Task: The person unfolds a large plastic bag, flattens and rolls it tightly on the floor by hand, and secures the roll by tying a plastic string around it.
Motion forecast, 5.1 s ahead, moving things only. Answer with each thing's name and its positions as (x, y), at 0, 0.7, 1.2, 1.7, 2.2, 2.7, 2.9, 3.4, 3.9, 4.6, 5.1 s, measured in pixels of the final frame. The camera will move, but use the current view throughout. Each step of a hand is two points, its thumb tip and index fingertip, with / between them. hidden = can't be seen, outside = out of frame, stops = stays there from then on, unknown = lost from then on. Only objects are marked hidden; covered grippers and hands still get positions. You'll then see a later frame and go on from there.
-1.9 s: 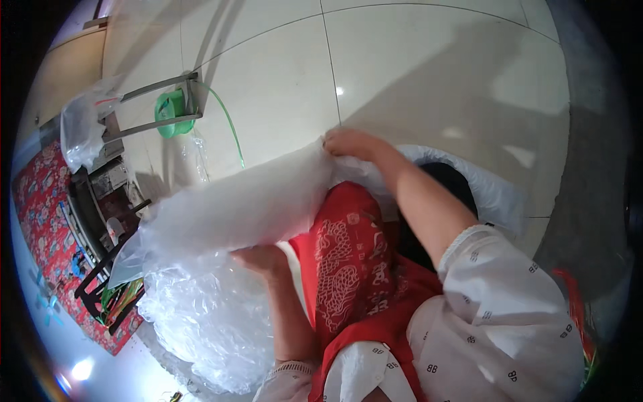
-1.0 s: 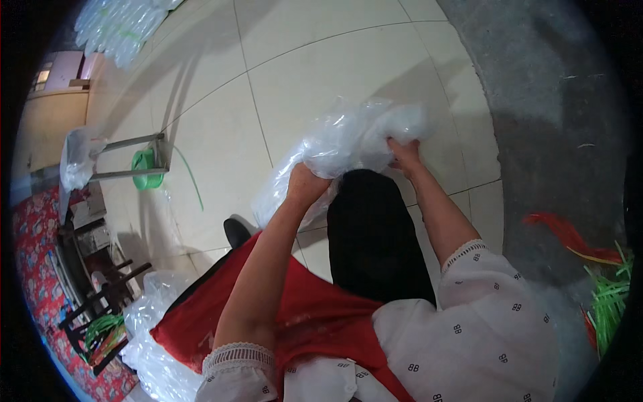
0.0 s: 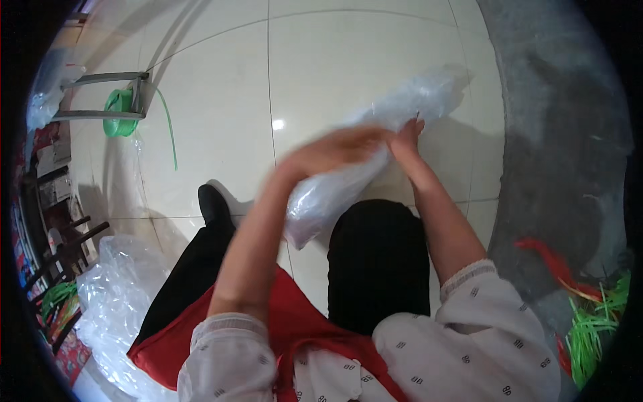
clear plastic bag roll: (374, 146) (364, 142) (366, 132) (377, 102) (403, 118) (391, 112) stops
green plastic string: hidden hidden hidden hidden hidden hidden hidden (570, 270) (516, 186) (393, 86) (363, 53)
left hand: (349, 160)/(357, 139) (327, 235)/(328, 218) (322, 234)/(321, 223) (324, 217)/(321, 209) (301, 144)/(294, 140) (580, 310)/(579, 307) (575, 327)/(579, 321) (563, 266)/(568, 267) (507, 199)/(523, 198) (255, 77)/(257, 76) (273, 96)/(265, 101)
right hand: (370, 129)/(413, 108) (372, 134)/(386, 92) (378, 140)/(387, 94) (365, 141)/(367, 113) (430, 179)/(431, 165) (456, 269)/(457, 261) (454, 273)/(455, 265) (557, 290)/(567, 277) (550, 220)/(546, 213) (502, 117)/(499, 114) (434, 55)/(426, 58)

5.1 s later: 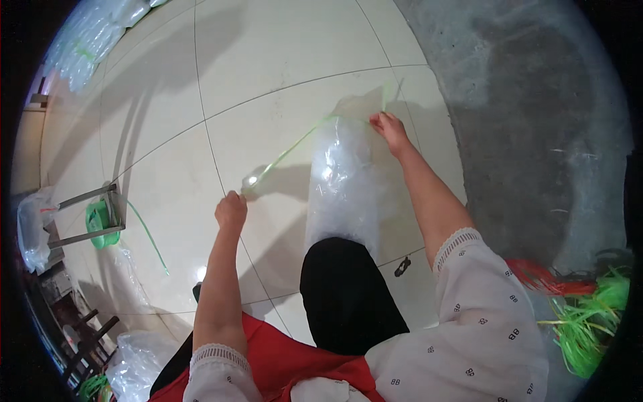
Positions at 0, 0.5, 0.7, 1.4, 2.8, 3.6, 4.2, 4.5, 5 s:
green plastic string: (309, 134) (318, 145) (303, 202) (290, 235) (299, 223) (318, 231) (291, 209) (295, 222) (298, 224)
left hand: (239, 195)/(234, 201) (254, 213)/(250, 218) (239, 243)/(236, 246) (280, 244)/(283, 253) (302, 223)/(308, 219) (304, 221)/(304, 224) (306, 226)/(311, 219) (282, 224)/(288, 221) (287, 223)/(293, 220)
right hand: (379, 112)/(373, 117) (378, 129)/(377, 137) (392, 195)/(394, 199) (300, 232)/(299, 232) (309, 227)/(312, 230) (339, 237)/(350, 249) (280, 208)/(287, 212) (303, 235)/(298, 223) (307, 230)/(305, 229)

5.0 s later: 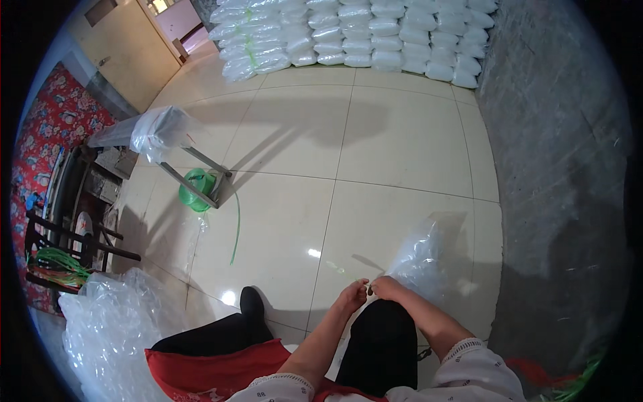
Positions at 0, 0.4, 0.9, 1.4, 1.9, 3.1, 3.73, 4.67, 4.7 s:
clear plastic bag roll: (415, 269) (415, 269) (415, 269) (415, 269) (399, 284) (422, 316) (412, 292) (380, 333) (385, 335)
green plastic string: (369, 286) (368, 295) (375, 300) (379, 297) (407, 318) (407, 318) (407, 318) (371, 338) (376, 340)
left hand: (364, 280)/(369, 281) (369, 298)/(373, 298) (372, 293)/(369, 294) (366, 294)/(365, 293) (362, 305)/(358, 292) (360, 305)/(357, 300) (353, 298)/(351, 302) (234, 291)/(238, 297) (212, 299)/(217, 306)
right hand: (375, 292)/(372, 292) (374, 292)/(371, 291) (372, 285)/(375, 283) (403, 293)/(404, 292) (408, 331)/(409, 324) (454, 287)/(474, 281) (444, 275)/(460, 268) (451, 330)/(464, 331) (448, 342)/(466, 341)

